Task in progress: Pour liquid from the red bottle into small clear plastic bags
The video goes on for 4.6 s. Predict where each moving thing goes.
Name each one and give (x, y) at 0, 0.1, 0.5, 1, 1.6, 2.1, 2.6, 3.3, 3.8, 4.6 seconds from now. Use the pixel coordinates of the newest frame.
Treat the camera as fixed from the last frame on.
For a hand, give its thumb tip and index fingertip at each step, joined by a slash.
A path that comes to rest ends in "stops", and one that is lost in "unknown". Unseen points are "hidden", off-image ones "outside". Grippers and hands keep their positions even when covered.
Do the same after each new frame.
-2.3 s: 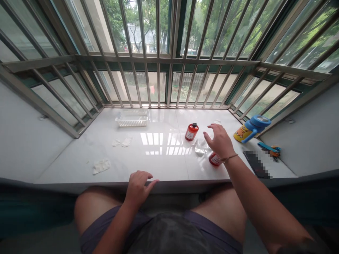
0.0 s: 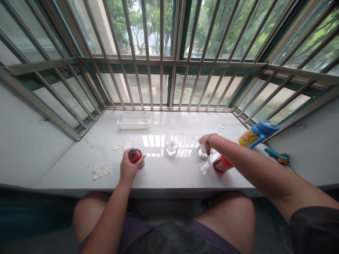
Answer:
red bottle: (135, 157) (135, 157) (135, 157) (135, 157) (136, 158) (136, 159) (148, 160) (156, 158) stops
red bottle: (222, 164) (222, 164) (222, 164) (218, 144) (218, 137) stops
clear square plastic bottle: (172, 149) (172, 149) (172, 149) (172, 149) (171, 145) (190, 172) (190, 167) stops
small black cap: (133, 152) (133, 153) (133, 153) (133, 153) (134, 153) (135, 155) (145, 153) (155, 152) (155, 151) (122, 159)
white pump top: (172, 143) (172, 143) (172, 143) (172, 143) (182, 155) (193, 166) (194, 162) stops
left hand: (144, 156)/(134, 149) (143, 156)/(133, 149) (143, 156)/(133, 149) (143, 156)/(133, 149) (144, 157)/(134, 151) (143, 160)/(133, 148) (148, 154)/(147, 151) (159, 153)/(153, 151) (159, 153)/(157, 149) (116, 161)/(123, 157)

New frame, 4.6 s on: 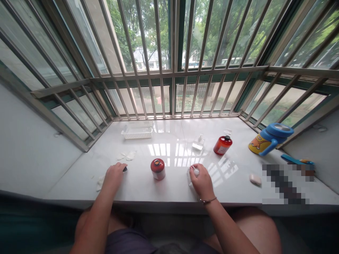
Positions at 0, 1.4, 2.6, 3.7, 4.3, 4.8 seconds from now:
clear square plastic bottle: (192, 177) (184, 185) stops
small black cap: (125, 169) (132, 174) stops
white pump top: (196, 171) (186, 180) stops
left hand: (119, 171)/(126, 167) (187, 188)/(187, 180) (187, 188)/(191, 179) (187, 187)/(183, 179) stops
right hand: (192, 168)/(192, 169) (179, 186)/(183, 175) (183, 182)/(185, 176) stops

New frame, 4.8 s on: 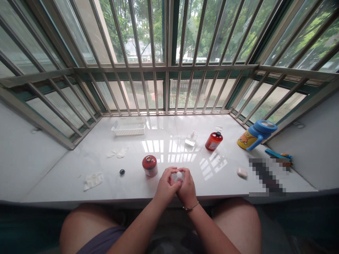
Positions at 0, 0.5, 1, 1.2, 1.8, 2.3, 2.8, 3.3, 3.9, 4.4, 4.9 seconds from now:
red bottle: (150, 166) (150, 166) (150, 166) (150, 166) (150, 166) (150, 166) (150, 166) (157, 169) (162, 175) (165, 178) (166, 178)
clear square plastic bottle: (177, 179) (178, 179) (178, 178) (178, 178) (178, 178) (178, 178) (177, 178) (179, 179) (181, 173) stops
white pump top: (179, 175) (180, 174) (179, 171) (181, 174) (156, 167) (121, 152) (118, 155) stops
left hand: (179, 182)/(177, 174) (180, 180)/(180, 174) (180, 175)/(180, 170) (183, 178)/(181, 172) (156, 169)/(157, 160) (118, 152)/(120, 149) (141, 156)/(140, 146) (164, 173)/(160, 161) (169, 183)/(166, 167) (168, 186)/(168, 170) (169, 186)/(168, 170)
right hand: (173, 177)/(179, 172) (173, 176)/(179, 172) (173, 176)/(179, 171) (173, 176)/(179, 172) (173, 177)/(179, 172) (173, 177)/(179, 172) (171, 178)/(179, 171) (176, 186)/(182, 171) (178, 181)/(182, 163) (177, 184)/(179, 166) (178, 183)/(178, 165)

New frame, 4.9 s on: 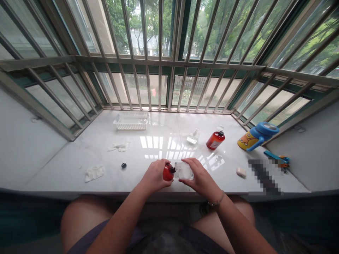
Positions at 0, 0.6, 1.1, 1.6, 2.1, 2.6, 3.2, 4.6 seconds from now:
red bottle: (168, 173) (168, 173) (166, 171) (164, 170) stops
clear square plastic bottle: (183, 171) (182, 170) (180, 168) (179, 166) stops
left hand: (171, 181)/(170, 166) (171, 181)/(170, 166) (170, 180)/(168, 164) (169, 179)/(167, 163) (169, 179)/(166, 163) stops
right hand: (181, 178)/(181, 161) (181, 178)/(179, 160) (181, 176)/(176, 156) (179, 173)/(173, 155) (178, 172)/(171, 154) (179, 172)/(172, 154) (181, 171)/(171, 154) (182, 168)/(172, 154)

